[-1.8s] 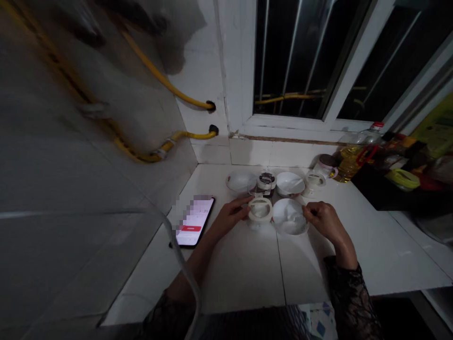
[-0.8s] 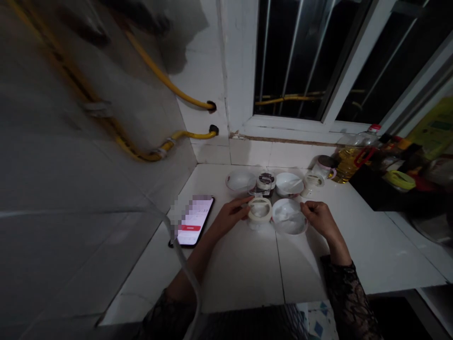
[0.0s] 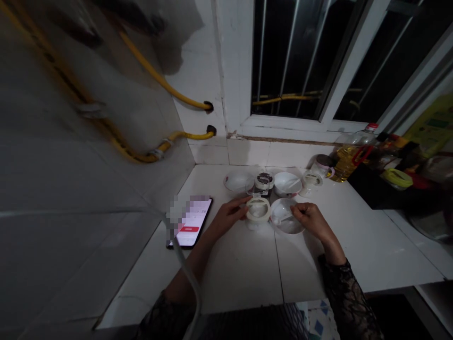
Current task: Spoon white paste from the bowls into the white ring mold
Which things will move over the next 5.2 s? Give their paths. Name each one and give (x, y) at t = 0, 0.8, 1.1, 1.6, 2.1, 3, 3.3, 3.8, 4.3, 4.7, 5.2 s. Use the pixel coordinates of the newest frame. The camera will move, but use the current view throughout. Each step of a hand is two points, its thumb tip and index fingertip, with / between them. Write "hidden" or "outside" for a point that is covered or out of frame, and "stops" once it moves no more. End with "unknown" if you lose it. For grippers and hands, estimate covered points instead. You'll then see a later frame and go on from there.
white plastic spoon: (286, 218) (270, 210) (268, 208) (266, 208) (278, 205) (289, 218) (292, 215) (294, 212) (289, 197) (278, 204) (283, 218)
right hand: (290, 207)/(304, 218) (280, 207)/(285, 219) (278, 203)/(284, 217) (271, 202)/(278, 216) (286, 198)/(294, 213) (292, 203)/(302, 216) (298, 198)/(309, 212) (301, 194)/(309, 210) (303, 188)/(301, 205) (291, 200)/(288, 209) (288, 205)/(295, 218)

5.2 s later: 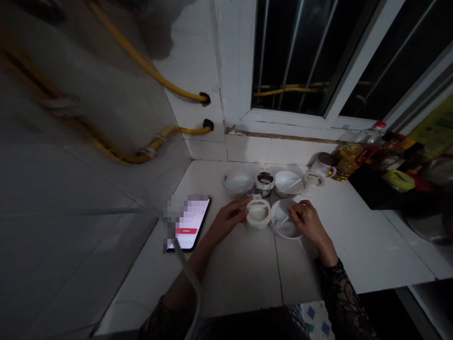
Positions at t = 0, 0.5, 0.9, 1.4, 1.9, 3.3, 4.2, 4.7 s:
white plastic spoon: (283, 221) (290, 215) (294, 211) (286, 201) (288, 205) (292, 215) stops
right hand: (289, 208)/(296, 221) (301, 199)/(308, 216) (304, 196)/(306, 213) (303, 194)/(300, 210) (305, 200)/(304, 214) (299, 206)/(306, 219) (301, 201)/(307, 218) (303, 200)/(310, 216)

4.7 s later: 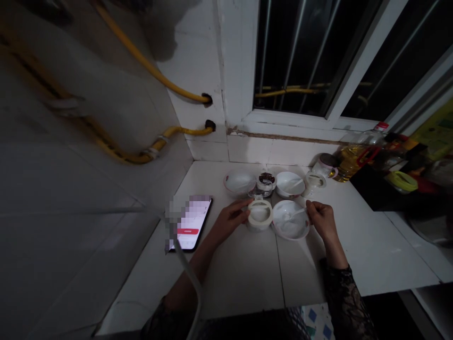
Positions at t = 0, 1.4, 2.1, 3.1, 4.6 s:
white plastic spoon: (295, 214) (292, 224) (292, 223) (291, 220) (285, 221)
right hand: (306, 201)/(312, 217) (298, 212)/(308, 225) (298, 210)/(310, 224) (299, 206)/(309, 221) (289, 213)/(294, 224)

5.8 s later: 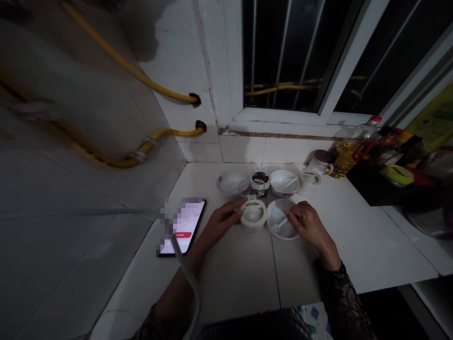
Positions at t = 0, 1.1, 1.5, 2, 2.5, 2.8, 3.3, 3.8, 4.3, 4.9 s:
white plastic spoon: (282, 223) (289, 212) (286, 202) (271, 208) (288, 201) (276, 220) (278, 220) (287, 226) (291, 214) (288, 205)
right hand: (286, 210)/(297, 224) (297, 199)/(304, 217) (301, 194)/(301, 213) (283, 205)/(281, 215) (295, 199)/(294, 208) (281, 212)/(286, 222) (283, 213)/(290, 223) (291, 212)/(308, 225) (300, 201)/(309, 219) (299, 195)/(303, 216)

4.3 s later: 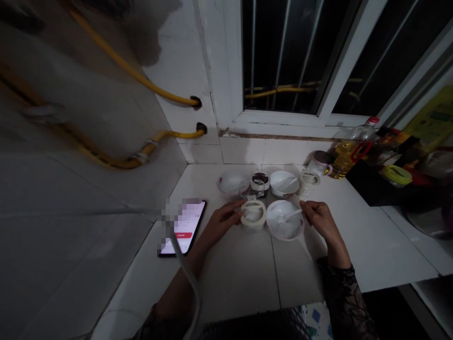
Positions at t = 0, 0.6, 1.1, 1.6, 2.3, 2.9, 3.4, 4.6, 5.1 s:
white plastic spoon: (291, 214) (288, 206) (266, 210) (263, 212) (291, 214) (282, 220) (283, 225) (289, 211) (265, 216)
right hand: (299, 201)/(309, 219) (299, 195)/(303, 216) (277, 208)/(276, 216) (270, 204)/(274, 217) (297, 203)/(307, 218) (287, 209)/(297, 222) (284, 212)/(298, 225) (297, 198)/(306, 216) (274, 212)/(275, 222)

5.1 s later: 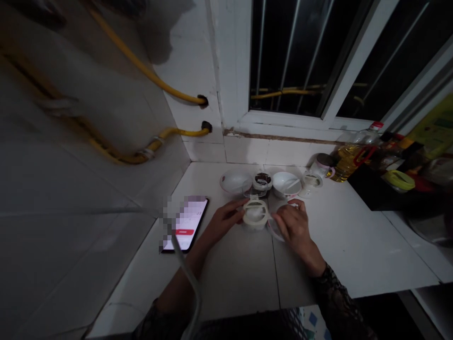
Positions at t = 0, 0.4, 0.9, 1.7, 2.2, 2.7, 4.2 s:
white plastic spoon: (268, 216) (288, 206) (291, 225) (295, 216) (293, 209) (262, 217) (293, 223)
right hand: (276, 213)/(277, 222) (302, 200)/(304, 216) (295, 212)/(309, 225) (305, 202)/(315, 218) (304, 198)/(310, 216) (272, 217)/(274, 224) (299, 209)/(310, 222)

